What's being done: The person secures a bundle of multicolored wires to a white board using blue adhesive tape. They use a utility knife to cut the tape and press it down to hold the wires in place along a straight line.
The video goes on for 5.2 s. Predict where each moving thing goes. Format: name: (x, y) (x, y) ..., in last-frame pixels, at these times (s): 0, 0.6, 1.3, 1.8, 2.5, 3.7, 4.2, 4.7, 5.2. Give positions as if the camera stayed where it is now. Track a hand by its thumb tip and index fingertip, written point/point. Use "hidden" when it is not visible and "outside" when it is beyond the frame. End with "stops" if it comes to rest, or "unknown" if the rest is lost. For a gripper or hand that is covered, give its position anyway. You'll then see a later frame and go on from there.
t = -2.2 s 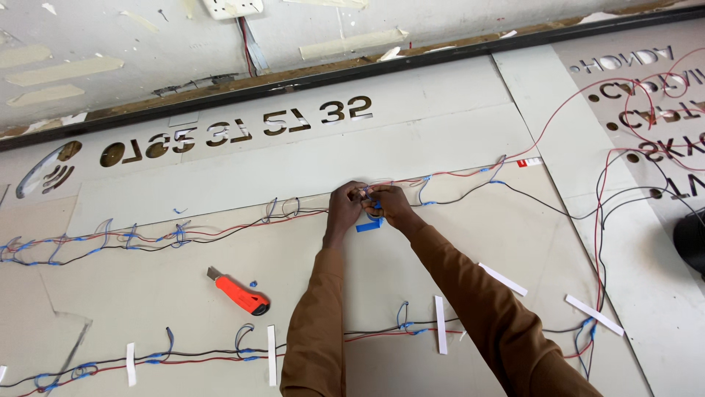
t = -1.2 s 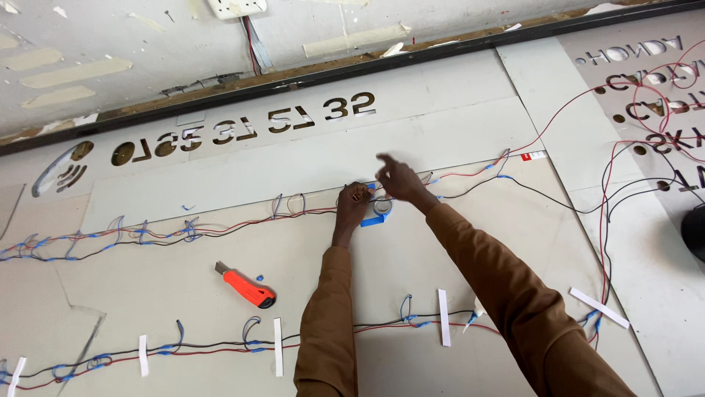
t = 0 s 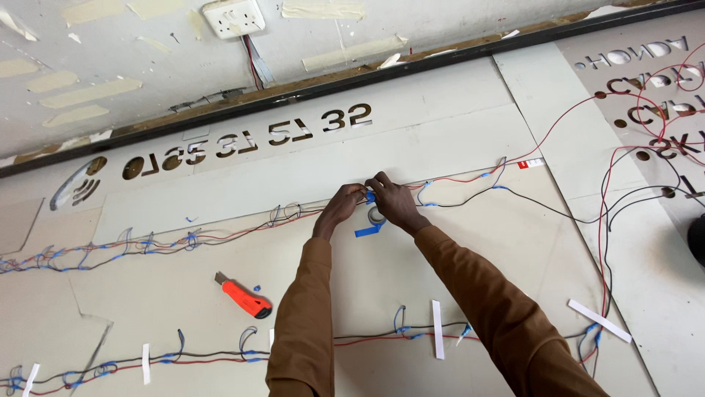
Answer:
right hand: (372, 195)/(362, 183) (366, 183)/(367, 188) (373, 163)/(376, 164) (374, 201)/(366, 190) (362, 180)/(362, 189) (371, 200)/(364, 194) (365, 181)/(364, 196) (363, 189)/(361, 178) (366, 183)/(363, 184)

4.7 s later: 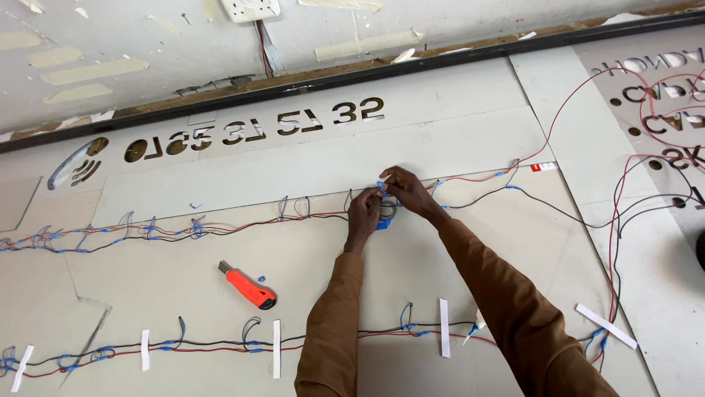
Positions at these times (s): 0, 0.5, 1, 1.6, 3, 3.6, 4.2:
left hand: (382, 193)/(389, 190) (382, 189)/(387, 186) (382, 188)/(389, 188) (386, 195)/(393, 183) (386, 190)/(391, 191) (382, 182)/(381, 201) (376, 196)/(384, 175)
right hand: (373, 187)/(371, 176) (376, 181)/(372, 182) (375, 177)/(374, 177) (369, 167)/(369, 172) (389, 191)/(379, 188) (380, 197)/(375, 193) (383, 196)/(376, 197)

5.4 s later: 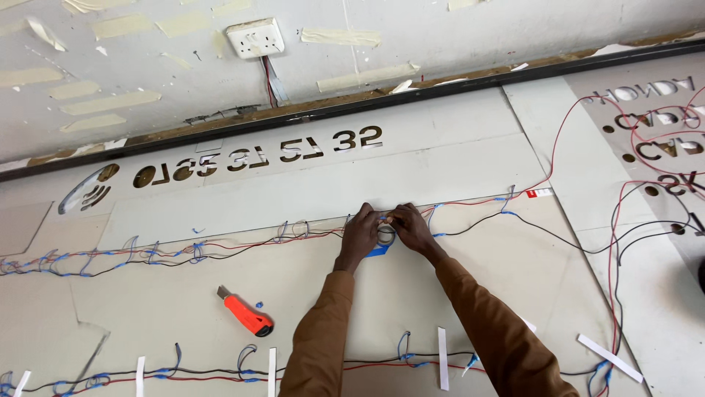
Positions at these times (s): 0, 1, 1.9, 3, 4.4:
left hand: (381, 219)/(386, 216) (380, 219)/(387, 216) (383, 219)/(385, 213) (378, 215)/(382, 225) (377, 276)/(379, 267)
right hand: (379, 217)/(377, 219) (380, 213)/(379, 222) (378, 216)/(375, 220) (378, 219)/(375, 220) (392, 249)/(393, 245)

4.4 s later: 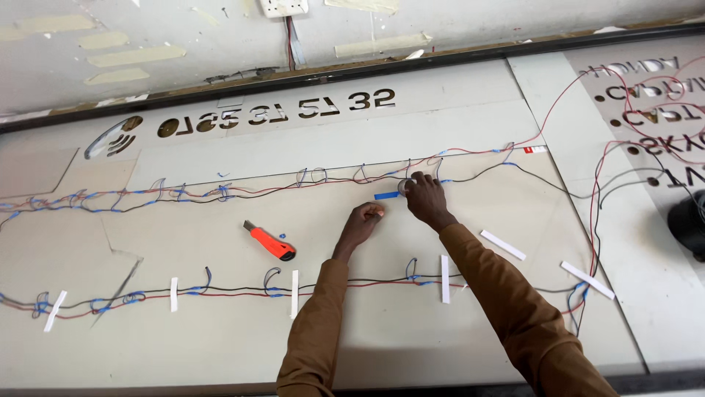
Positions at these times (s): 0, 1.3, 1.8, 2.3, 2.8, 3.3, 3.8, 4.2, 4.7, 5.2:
roll of blue tape: (407, 187) (391, 194) (385, 185) (349, 197) (309, 207) (302, 210) (352, 193) (375, 196) (392, 189) (416, 191)
left hand: (390, 213)/(392, 207) (374, 201)/(364, 208) (363, 183)/(372, 185) (319, 193)/(323, 185) (291, 200)/(293, 198) (285, 207)/(290, 201) (271, 191)/(276, 191) (264, 184)/(269, 186) (239, 184)/(245, 184) (255, 192)/(262, 193)
right hand: (404, 193)/(404, 190) (392, 194)/(384, 187) (383, 183)/(380, 180) (343, 200)/(341, 191) (299, 215)/(303, 206) (298, 224)/(297, 216) (335, 200)/(349, 201) (363, 206)/(367, 205) (372, 193)/(389, 194) (401, 192)/(411, 193)

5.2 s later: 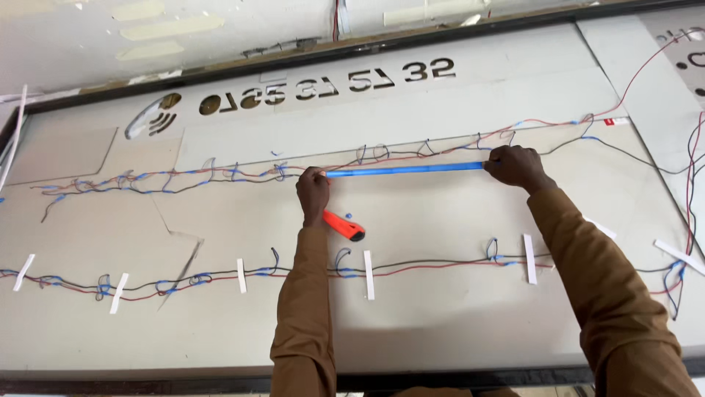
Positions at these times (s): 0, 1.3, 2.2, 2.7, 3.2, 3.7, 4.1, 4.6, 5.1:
orange utility knife: (343, 225) (343, 225) (343, 225) (343, 225) (343, 225) (343, 225) (343, 225) (344, 222) (378, 196)
roll of blue tape: (492, 165) (478, 170) (471, 166) (501, 162) (519, 157) (496, 171) stops
left hand: (322, 169)/(328, 171) (401, 186)/(361, 182) (508, 186)/(470, 166) (508, 184)/(471, 163) (538, 193)/(501, 164) (402, 193)/(365, 183) (354, 196)/(331, 186) (303, 204)/(308, 186) (338, 205)/(326, 184)
right hand: (477, 167)/(485, 168) (465, 172)/(475, 177) (473, 170)/(466, 167) (497, 169)/(491, 166) (520, 144)/(521, 143) (514, 150)/(519, 149) (440, 176)/(432, 172) (346, 237)/(339, 212) (382, 204)/(381, 192)

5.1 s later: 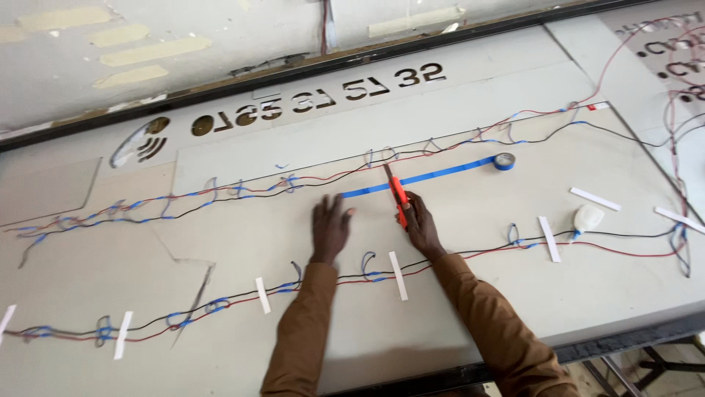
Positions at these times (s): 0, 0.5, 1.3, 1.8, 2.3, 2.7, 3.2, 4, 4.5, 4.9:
orange utility knife: (399, 194) (389, 197) (393, 200) (393, 197) (393, 197) (396, 203) (411, 207) (439, 184) (445, 186) (446, 193)
left hand: (359, 207)/(344, 187) (390, 224)/(388, 208) (383, 208)/(377, 192) (390, 203)/(377, 189) (387, 203)/(377, 190) (386, 203)/(377, 191) (395, 209)/(392, 201) (440, 199)/(423, 181) stops
right hand: (405, 201)/(401, 190) (392, 216)/(392, 187) (397, 216)/(390, 191) (396, 217)/(390, 192) (396, 219)/(389, 191) (401, 230)/(393, 204) (406, 222)/(405, 197) (440, 204)/(434, 180) (443, 204)/(438, 179) (449, 220)/(441, 194)

